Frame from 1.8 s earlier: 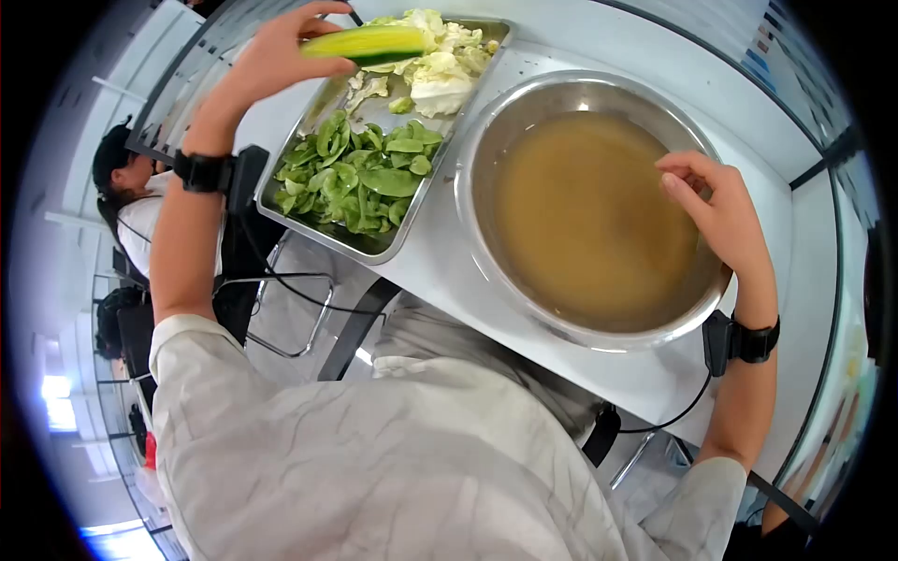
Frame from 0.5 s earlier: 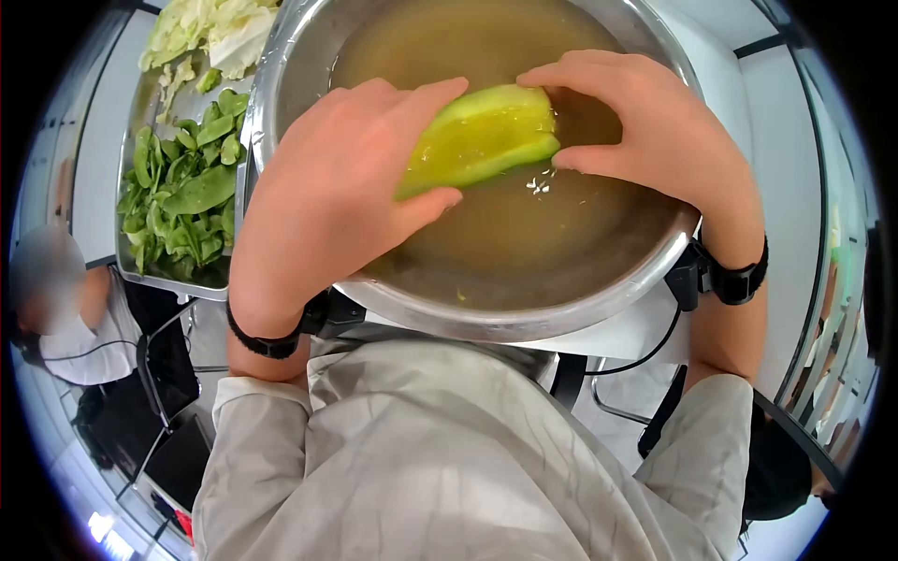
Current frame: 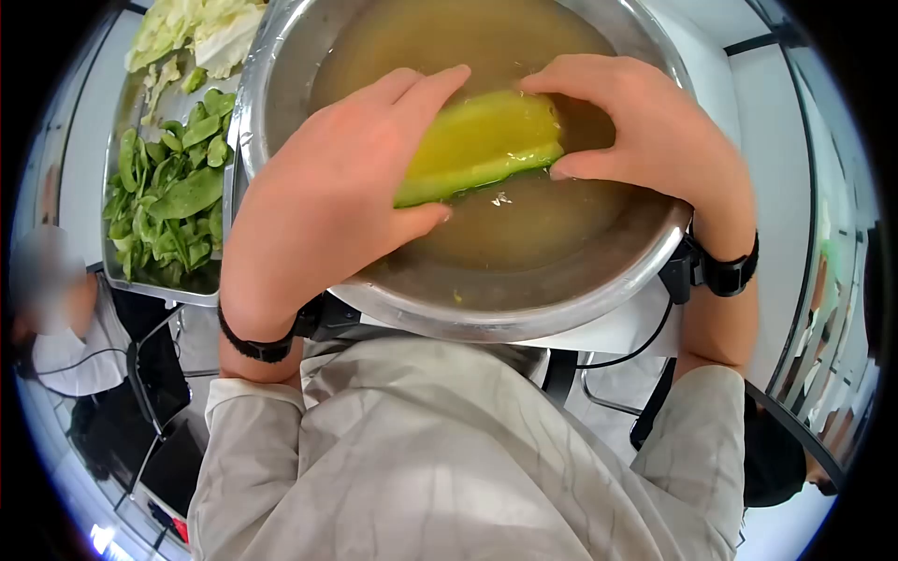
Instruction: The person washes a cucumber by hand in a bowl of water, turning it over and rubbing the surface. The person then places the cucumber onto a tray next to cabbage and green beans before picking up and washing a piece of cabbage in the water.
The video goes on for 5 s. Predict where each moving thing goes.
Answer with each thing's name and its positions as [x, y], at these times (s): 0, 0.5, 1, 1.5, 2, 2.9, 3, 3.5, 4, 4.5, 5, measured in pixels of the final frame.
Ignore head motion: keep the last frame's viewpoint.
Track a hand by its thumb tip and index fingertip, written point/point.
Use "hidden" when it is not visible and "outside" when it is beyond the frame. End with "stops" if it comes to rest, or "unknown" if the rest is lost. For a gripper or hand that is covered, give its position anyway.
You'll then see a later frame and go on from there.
halved green cucumber: [469, 146] [453, 101] [466, 88] [481, 99] [475, 114] [476, 102] [477, 88] [475, 103] [478, 119] [476, 116] [463, 68]
left hand: [417, 199]/[470, 74] [423, 157]/[434, 4] [415, 150]/[417, 18] [406, 165]/[426, 60] [398, 176]/[426, 78] [404, 157]/[441, 38] [403, 146]/[428, 16] [394, 157]/[429, 50] [395, 177]/[432, 84] [397, 171]/[439, 66] [400, 124]/outside
right hand: [566, 154]/[533, 85] [558, 155]/[530, 73] [562, 136]/[530, 37] [571, 132]/[535, 40] [552, 142]/[529, 59] [563, 137]/[528, 53] [568, 125]/[533, 37] [562, 135]/[538, 55] [560, 143]/[537, 72] [561, 142]/[538, 73] [561, 124]/[538, 32]

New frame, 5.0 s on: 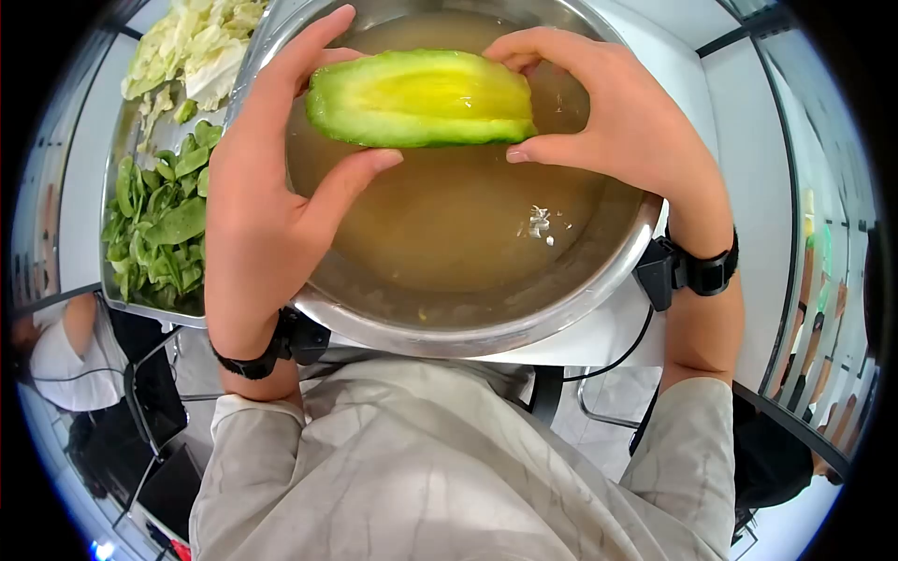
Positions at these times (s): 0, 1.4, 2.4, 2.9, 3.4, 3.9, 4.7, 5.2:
halved green cucumber: [420, 98] [441, 127] [442, 121] [443, 136] [445, 139] [446, 143] stops
left hand: [364, 156]/[352, 18] [370, 181]/[397, 69] [369, 176]/[392, 81] [361, 190]/[388, 106] [370, 188]/[387, 112] [366, 194]/[389, 116] [374, 200]/[386, 122] [364, 205]/[386, 124]
right hand: [522, 144]/[493, 55] [525, 153]/[503, 81] [527, 150]/[500, 69] [526, 159]/[491, 83] [527, 160]/[491, 86] [528, 167]/[490, 90] stops

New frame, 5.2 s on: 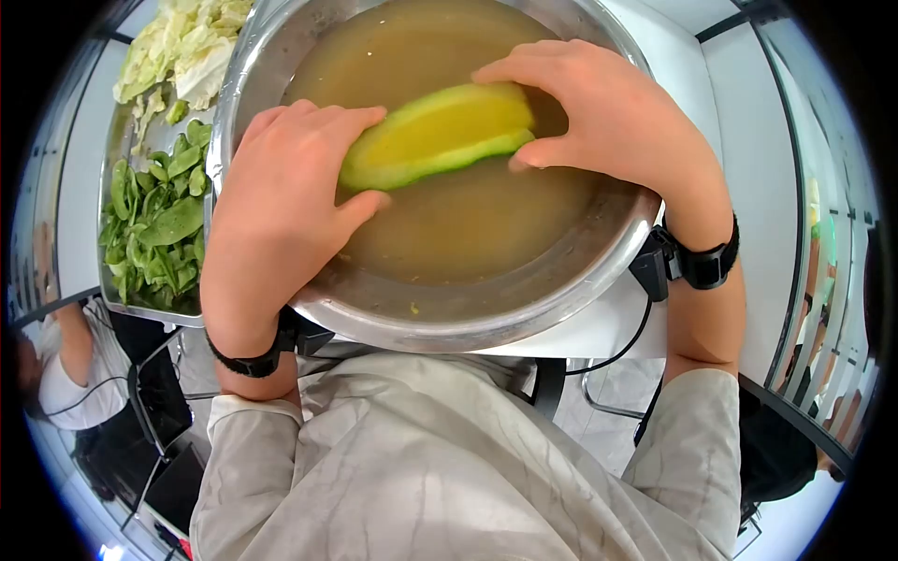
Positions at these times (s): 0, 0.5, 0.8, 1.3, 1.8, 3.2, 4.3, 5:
halved green cucumber: [436, 135] [429, 104] [419, 86] [425, 65] [459, 54] [431, 67] [428, 118] [440, 115]
left hand: [355, 197]/[374, 113] [361, 156]/[374, 22] [349, 145]/[342, 4] [342, 145]/[342, 26] [363, 164]/[364, 39] [359, 174]/[356, 37] [365, 187]/[372, 72] [371, 190]/[369, 134]
right hand: [525, 154]/[486, 78] [515, 138]/[487, 57] [516, 124]/[489, 36] [525, 99]/outside [499, 17]/outside [486, 105]/outside [487, 152]/[429, 57] [486, 157]/[435, 52]

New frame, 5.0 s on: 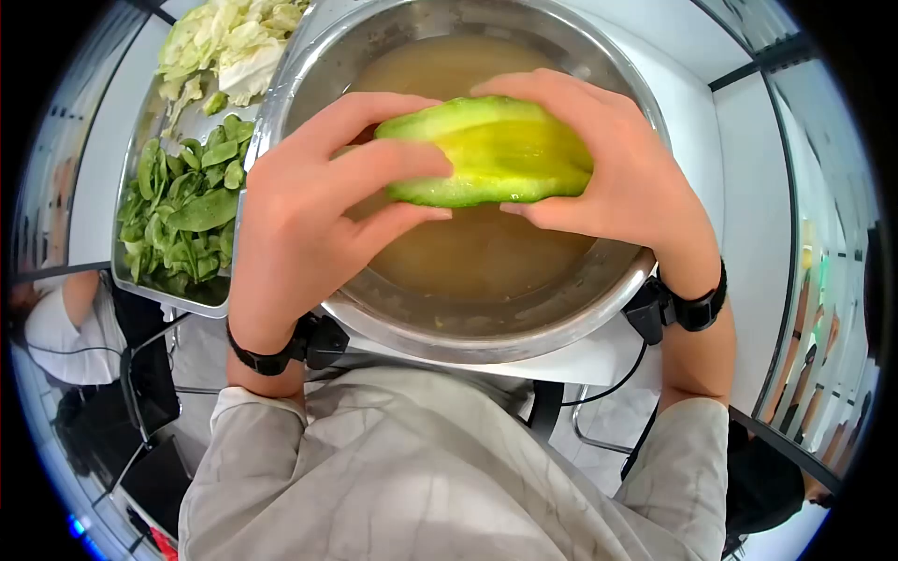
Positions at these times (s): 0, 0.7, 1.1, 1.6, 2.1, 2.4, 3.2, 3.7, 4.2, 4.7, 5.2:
halved green cucumber: [484, 151] [517, 79] [500, 119] [479, 154] [484, 133] [471, 123] [472, 150] [472, 149] [472, 156] stops
left hand: [413, 210]/[423, 160] [406, 190]/[405, 184] [400, 179]/[391, 160] [436, 217]/[459, 91] [419, 132]/[451, 112] [418, 160]/[440, 100] [446, 209]/[448, 82] [446, 212]/[444, 85] [447, 215]/[447, 94] [444, 219]/[442, 106] [440, 222]/[412, 116]
right hand: [517, 193]/[487, 95] [528, 134]/[536, 45] [535, 164]/[520, 74] [525, 178]/[483, 101] [525, 136]/[484, 95] [541, 129]/[504, 78] [511, 208]/[468, 94] [503, 217]/[466, 97] [499, 206]/[469, 101] [501, 192]/[480, 106] [502, 193]/[495, 102]

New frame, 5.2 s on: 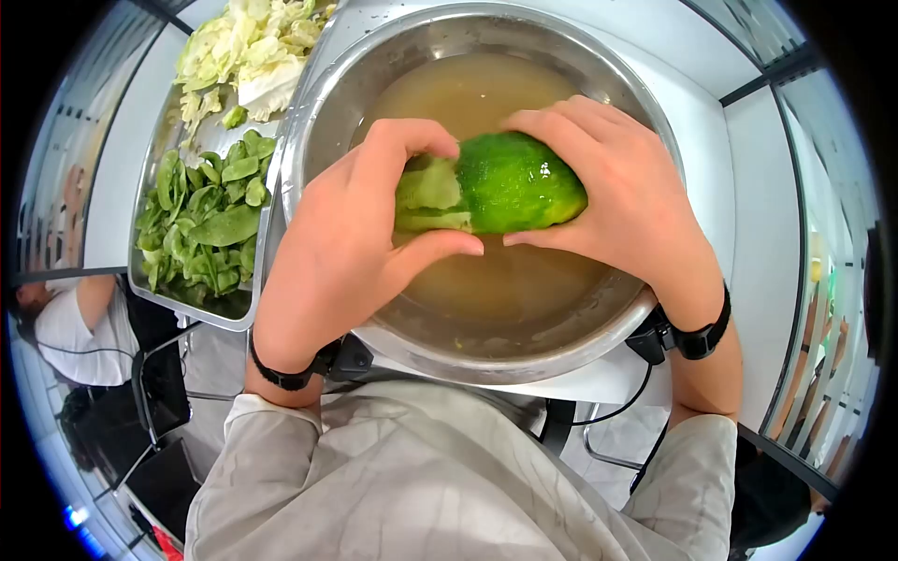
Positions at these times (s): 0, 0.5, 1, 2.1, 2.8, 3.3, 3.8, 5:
halved green cucumber: [485, 184] [482, 186] [486, 182] [504, 175] [505, 176] [499, 179] stops
left hand: [460, 247]/[434, 144] [460, 249]/[437, 135] [464, 242]/[409, 170] [456, 239]/[401, 149] [457, 245]/[399, 151] stops
right hand: [520, 218]/[514, 130] [522, 232]/[528, 147] [529, 219]/[526, 124] [534, 242]/[543, 124] [536, 243]/[553, 132] [528, 245]/[552, 147] [526, 244]/[554, 152] [523, 247]/[558, 160]

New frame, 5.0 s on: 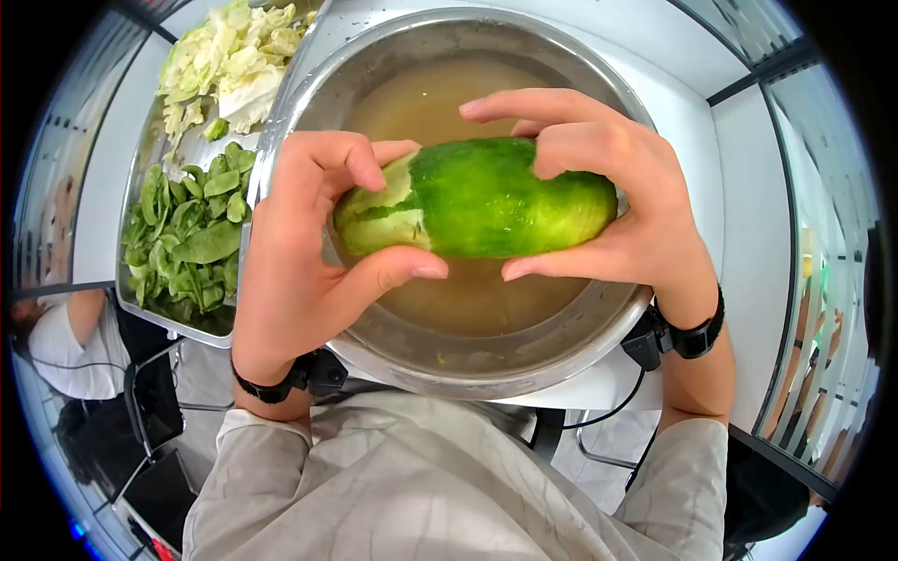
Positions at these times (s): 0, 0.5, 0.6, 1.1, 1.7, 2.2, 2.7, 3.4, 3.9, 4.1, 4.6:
halved green cucumber: [476, 198] [475, 199] [475, 199] [474, 199] [476, 201] [476, 201] [477, 197] [435, 152] [408, 140] [416, 143] [459, 180]
left hand: [436, 266]/[374, 173] [436, 266]/[376, 171] [435, 267]/[375, 173] [434, 271]/[367, 176] [437, 268]/[374, 174] [439, 267]/[377, 174] [438, 270]/[377, 173] [410, 200]/[337, 133] [393, 172]/[326, 121] [393, 179]/[332, 122] [427, 241]/[376, 152]
right hand: [504, 262]/[537, 174] [505, 263]/[535, 174] [504, 264]/[533, 174] [503, 264]/[532, 175] [503, 265]/[540, 179] [506, 261]/[537, 178] [505, 256]/[549, 173] [554, 118]/[576, 128] [527, 206]/[547, 202] [522, 209]/[547, 205] [502, 216]/[482, 115]

